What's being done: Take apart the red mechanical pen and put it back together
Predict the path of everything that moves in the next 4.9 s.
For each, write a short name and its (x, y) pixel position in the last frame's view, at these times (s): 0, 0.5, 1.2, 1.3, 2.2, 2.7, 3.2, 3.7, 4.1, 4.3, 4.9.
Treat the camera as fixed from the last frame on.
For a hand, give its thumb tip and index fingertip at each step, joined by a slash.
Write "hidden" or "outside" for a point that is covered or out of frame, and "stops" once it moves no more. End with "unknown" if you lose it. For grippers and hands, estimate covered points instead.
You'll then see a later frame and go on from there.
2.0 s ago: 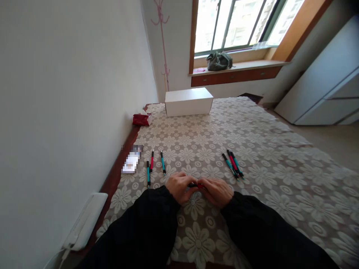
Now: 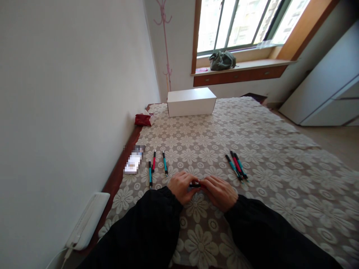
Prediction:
red mechanical pen barrel: (201, 185) (202, 185) hidden hidden hidden hidden hidden (217, 178) (212, 173) (220, 174) (220, 174)
thin white pen refill: hidden hidden (201, 180) (202, 180) (202, 179) (203, 178) (208, 173) (214, 168) (213, 170) (210, 179) (210, 183)
left hand: (201, 190)/(198, 184) (197, 185)/(198, 185) (194, 184)/(198, 183) (193, 183)/(198, 182) (191, 181)/(196, 181) (193, 182)/(198, 183) (195, 187)/(200, 187) (194, 186)/(199, 187) (194, 183)/(199, 184) (198, 187)/(203, 186) (198, 187)/(203, 185)
right hand: (202, 187)/(199, 187) (202, 187)/(199, 186) (207, 182)/(204, 184) (207, 181)/(205, 183) (211, 178)/(208, 181) (208, 178)/(208, 182) (211, 174)/(211, 177) (219, 173)/(215, 173) (215, 178)/(212, 179) (208, 183)/(210, 188) (200, 188)/(204, 187)

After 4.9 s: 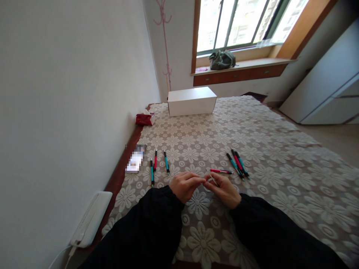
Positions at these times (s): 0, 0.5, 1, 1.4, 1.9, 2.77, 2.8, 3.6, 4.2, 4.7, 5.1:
red mechanical pen barrel: (221, 172) (221, 172) (221, 172) hidden hidden (211, 174) (211, 174) (209, 174) (211, 175) (211, 181) (211, 181)
thin white pen refill: (211, 180) (210, 177) (205, 177) (208, 180) (202, 184) (206, 184) (206, 184) (201, 184) (202, 175) stops
left hand: (200, 184)/(205, 183) (190, 177)/(193, 175) (188, 183)/(196, 179) (184, 179)/(188, 174) (188, 177)/(191, 175) (199, 187)/(199, 184) (199, 186)/(198, 184) (191, 184)/(198, 181) (200, 187)/(200, 186) (193, 176)/(194, 177) (194, 176)/(195, 178)
right hand: (202, 185)/(205, 184) (205, 181)/(208, 184) (209, 179)/(211, 179) (210, 181)/(207, 179) (208, 181)/(208, 183) (212, 175)/(210, 175) (212, 175)/(210, 175) (207, 183)/(205, 184) (213, 175)/(210, 176) (213, 176)/(210, 178) (211, 178)/(210, 180)

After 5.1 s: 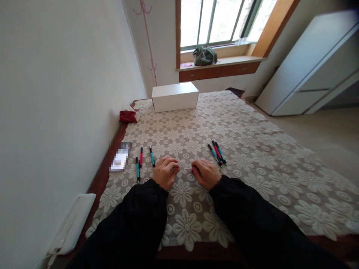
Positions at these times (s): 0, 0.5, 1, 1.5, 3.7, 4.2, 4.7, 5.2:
black pen grip and tip: hidden hidden (174, 167) (178, 169) (184, 172) stops
left hand: (178, 169)/(179, 170) (181, 171)/(182, 171) (173, 170)/(176, 166) (178, 171)/(181, 169) (114, 170)/(115, 158) (114, 171)/(114, 156) (112, 164)/(114, 155) (116, 161)/(115, 153)
right hand: (194, 168)/(192, 171) (191, 172)/(185, 171) (193, 169)/(188, 170) (192, 170)/(187, 171) (188, 174)/(187, 174) stops

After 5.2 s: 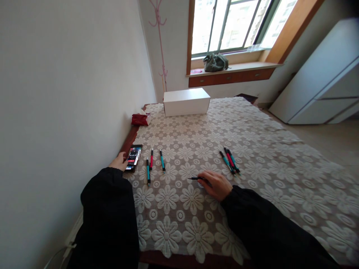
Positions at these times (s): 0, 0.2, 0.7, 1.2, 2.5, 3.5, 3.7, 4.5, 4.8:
red mechanical pen barrel: (201, 179) (202, 178) (202, 176) (201, 180) (201, 180) (208, 177) (205, 178) (208, 172) (206, 174)
black pen grip and tip: (194, 179) (195, 178) (196, 175) (196, 181) (195, 180) (190, 176) stops
left hand: (128, 161)/(127, 153) (128, 161)/(125, 152) (189, 174)/(191, 169) (197, 184)/(198, 181) (194, 183)/(197, 180) (190, 179)/(193, 176) stops
right hand: (200, 180)/(198, 180) (200, 180)/(198, 180) (201, 178)/(199, 178) (201, 183)/(196, 180) (201, 181)/(198, 182) (203, 180)/(201, 171) (205, 177)/(204, 178) (206, 174)/(205, 174) (204, 176)/(203, 175)

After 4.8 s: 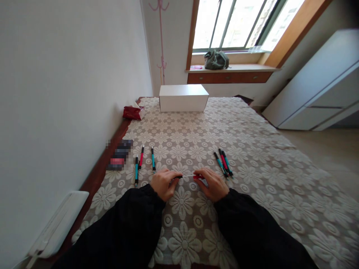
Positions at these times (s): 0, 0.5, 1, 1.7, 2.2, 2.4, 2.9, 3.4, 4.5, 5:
red mechanical pen barrel: (198, 176) (199, 176) (192, 182) (191, 184) (191, 182) (191, 184) (191, 182) stops
black pen grip and tip: (180, 176) (180, 176) (185, 182) (185, 184) (185, 183) (185, 183) (181, 181) stops
left hand: (178, 179)/(183, 177) (178, 180)/(183, 177) (184, 186)/(188, 182) (185, 187)/(189, 182) (185, 186)/(189, 184) (185, 187)/(189, 184) (183, 185)/(187, 182) (183, 184)/(186, 181) (76, 220)/(63, 208) (57, 227)/(59, 209)
right hand: (196, 178)/(194, 177) (197, 178)/(196, 178) (191, 185)/(189, 185) (191, 185)/(189, 184) (191, 185)/(189, 184) (191, 184)/(190, 186) (191, 184)/(191, 183) (191, 183)/(191, 182) (191, 182)/(191, 184) (191, 183)/(191, 186)

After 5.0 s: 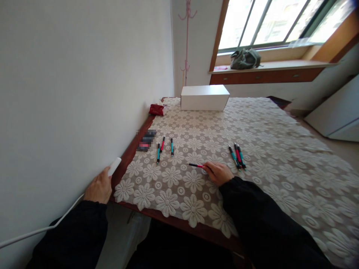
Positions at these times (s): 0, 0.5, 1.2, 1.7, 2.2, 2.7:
red mechanical pen barrel: (202, 167) (202, 167) (201, 168) (202, 166) (205, 159) (204, 160)
left hand: (109, 177)/(109, 168) (103, 172)/(104, 167) (117, 179)/(111, 169) (138, 173)/(138, 165) (199, 157)/(198, 162) (196, 157)/(198, 160)
right hand: (203, 167)/(204, 171) (203, 168)/(203, 171) (203, 168)/(203, 171) (204, 167)/(202, 168) (210, 162)/(209, 160) (211, 162)/(210, 163)

